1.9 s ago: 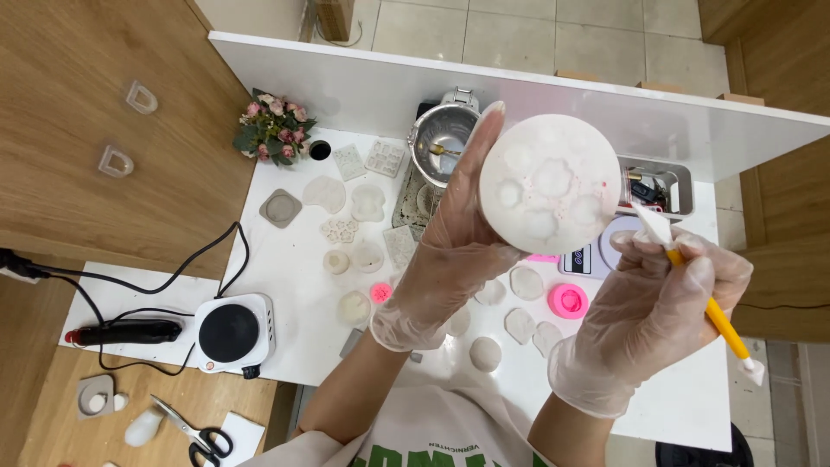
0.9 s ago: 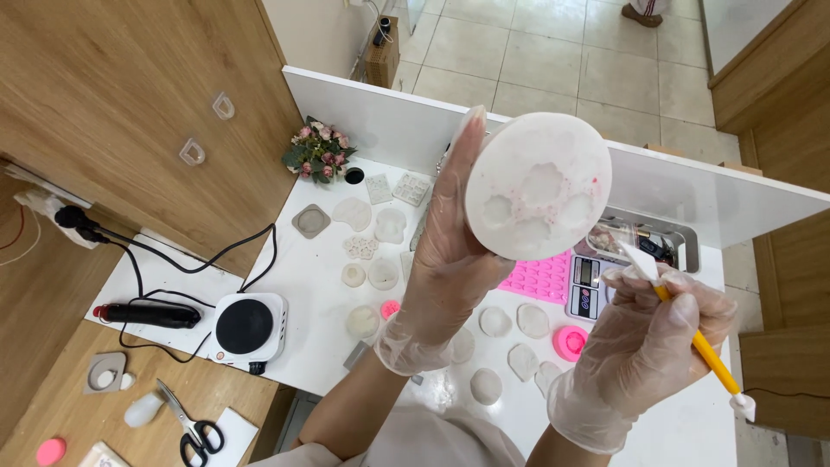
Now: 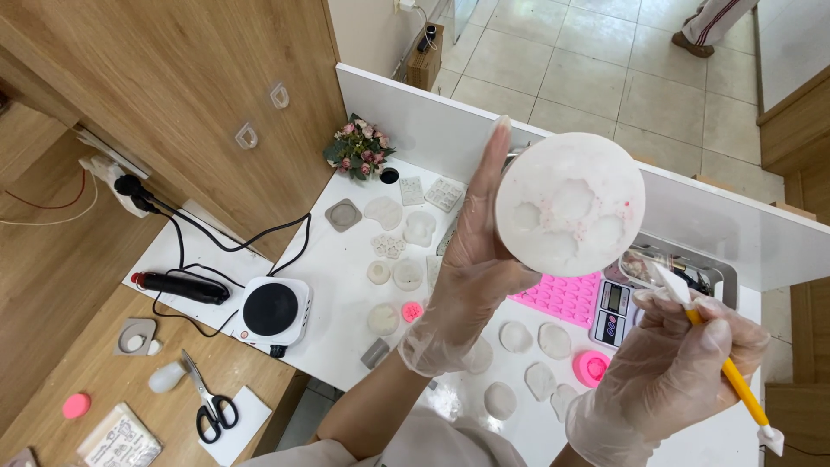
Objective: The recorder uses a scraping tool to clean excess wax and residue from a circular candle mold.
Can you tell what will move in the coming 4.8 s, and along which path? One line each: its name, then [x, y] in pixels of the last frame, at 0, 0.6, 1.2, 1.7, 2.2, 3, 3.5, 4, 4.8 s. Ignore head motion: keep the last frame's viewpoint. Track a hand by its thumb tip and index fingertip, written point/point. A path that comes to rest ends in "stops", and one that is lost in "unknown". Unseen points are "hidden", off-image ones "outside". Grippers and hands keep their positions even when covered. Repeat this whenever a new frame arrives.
round white silicone mold: [569, 204] [551, 214] [533, 245] [523, 241] [524, 223] [512, 185] [515, 179] [515, 173] [521, 184]
yellow scraping tool with white tips: [717, 354] [701, 341] [639, 331] [587, 315] [584, 301] [571, 241] [566, 243] [568, 245] [573, 245]
left hand: [535, 274]/[497, 137] [483, 236]/[542, 194] [467, 215]/[523, 191] [454, 228]/[502, 197] [461, 203]/[516, 163] [471, 171]/[504, 150] [491, 168]/[508, 157] [499, 159]/[507, 151] [485, 160]/[523, 160]
right hand: [719, 319]/[715, 315] [698, 306]/[697, 304] [614, 295]/[631, 309] [565, 281]/[578, 288] [556, 263]/[578, 268] [553, 221]/[562, 225] [544, 221]/[555, 226] [550, 220]/[556, 223] [556, 219]/[561, 223]

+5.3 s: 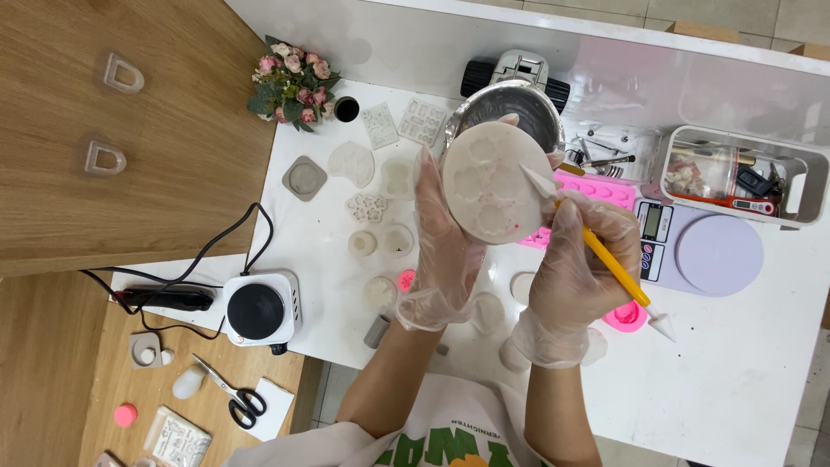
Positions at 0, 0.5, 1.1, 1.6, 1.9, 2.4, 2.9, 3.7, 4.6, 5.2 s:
round white silicone mold: [498, 182] [494, 195] [479, 194] [471, 205] [471, 208] [467, 210] [461, 219] [440, 201] [437, 207] [443, 210]
yellow scraping tool with white tips: [598, 250] [608, 247] [608, 240] [591, 250] [582, 258] [584, 263] [601, 230] [594, 196] [601, 227] [521, 227]
left hand: [434, 149]/[457, 115] [429, 170]/[462, 131] [416, 167]/[471, 137] [401, 184]/[452, 150] [401, 185]/[444, 155] [392, 188]/[446, 157] [390, 196]/[445, 160] [384, 176]/[440, 167] [381, 185]/[432, 173] [387, 195]/[412, 167]
right hand: [566, 198]/[583, 209] [577, 199]/[588, 213] [573, 190]/[581, 209] [548, 192]/[556, 212] [534, 208]/[544, 226] [539, 214]/[550, 232] [564, 178]/[573, 198] [560, 159]/[567, 178] [566, 190]/[580, 194] [482, 205]/[491, 210]

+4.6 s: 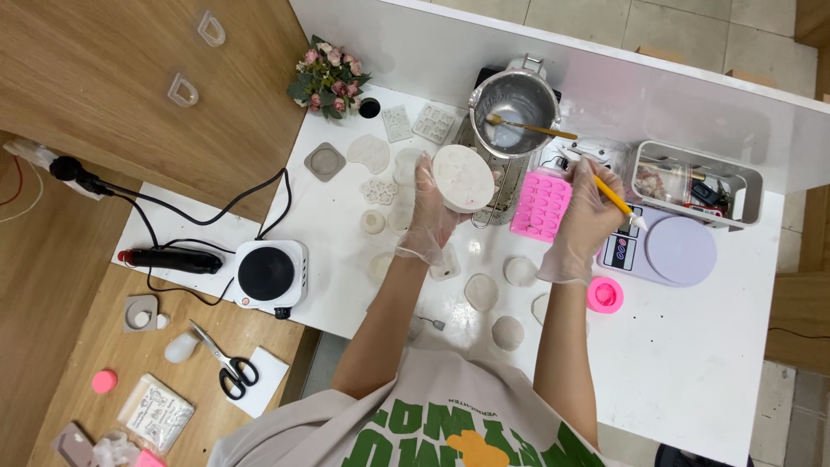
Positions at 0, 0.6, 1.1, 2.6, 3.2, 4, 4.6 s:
round white silicone mold: [463, 178] [471, 176] [478, 191] [505, 188] [506, 185] [460, 202] [475, 176]
yellow scraping tool with white tips: [606, 191] [545, 177] [573, 178] [597, 176] [597, 171] [608, 181] [637, 197]
left hand: [419, 149]/[459, 152] [427, 153]/[445, 141] [431, 151]/[462, 158] [496, 136]/[515, 162] [490, 137]/[507, 158] [441, 159]/[471, 174] [480, 219]/[454, 159]
right hand: [578, 159]/[589, 163] [513, 157]/[520, 162] [541, 163]/[548, 170] [565, 163]/[571, 166] [566, 148]/[571, 156] [583, 152]/[587, 168] [618, 163]/[615, 181]

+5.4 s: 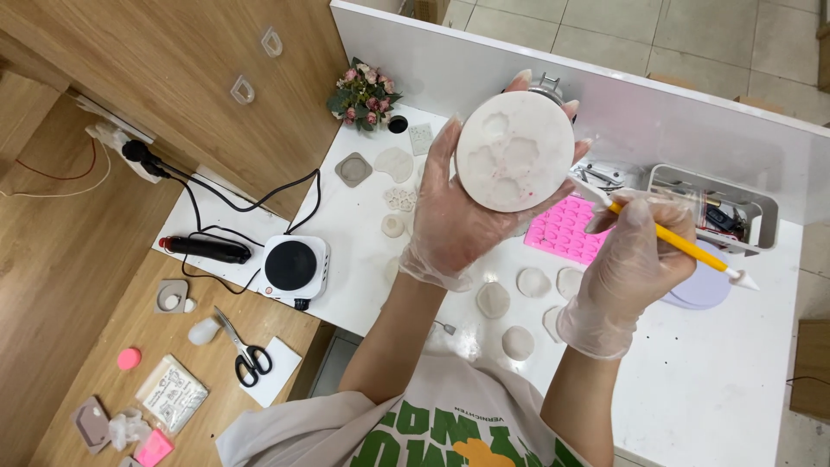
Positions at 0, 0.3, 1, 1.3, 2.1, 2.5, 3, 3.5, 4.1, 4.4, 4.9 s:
round white silicone mold: [515, 152] [511, 173] [491, 183] [497, 186] [506, 158] [503, 141] [537, 113] [540, 95] [544, 88] stops
yellow scraping tool with white tips: [664, 235] [670, 250] [642, 245] [631, 236] [661, 243] [592, 247] [613, 237] [613, 216] [614, 187] [610, 172] [602, 158]
left hand: [454, 118]/[522, 80] [451, 140]/[518, 94] [444, 153]/[501, 109] [444, 156]/[509, 115] [538, 201]/[503, 118] [454, 127]/[496, 73] [495, 112]/[512, 59] [483, 113]/[508, 54] [505, 90]/[516, 44] [515, 80]/[518, 41] [522, 82]/[522, 51]
right hand: [638, 198]/[638, 212] [647, 212]/[641, 225] [613, 205]/[625, 215] [602, 199]/[618, 205] [637, 207]/[633, 220] [574, 216]/[567, 227] [600, 198]/[605, 222] [600, 181]/[605, 204] [605, 155]/[602, 178] [600, 139]/[595, 158] [600, 135]/[587, 142]

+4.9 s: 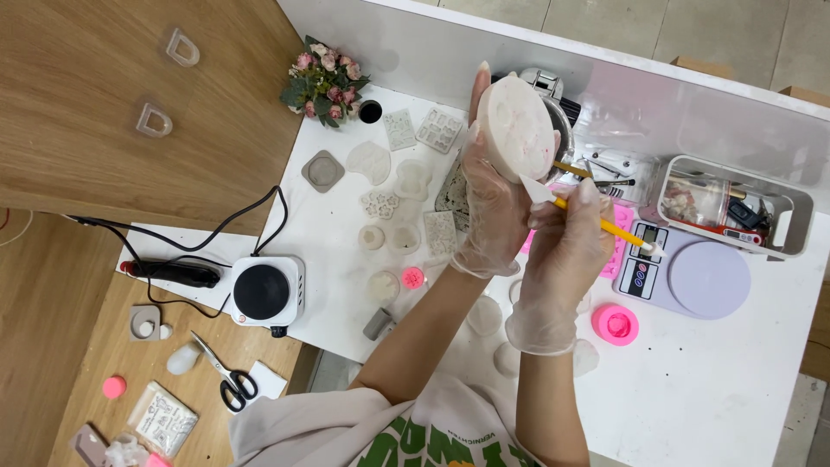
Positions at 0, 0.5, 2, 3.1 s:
round white silicone mold: [517, 128] [505, 109] [379, 234] [343, 273]
yellow scraping tool with white tips: [593, 219] [620, 207] [597, 228] [598, 197]
left hand: [481, 132]/[485, 71] [481, 110]/[474, 60] [335, 212]/[357, 205] [307, 266]/[320, 262]
right hand: [591, 188]/[574, 194] [614, 176]/[600, 180] [609, 201]/[593, 176] [614, 194]/[599, 195]

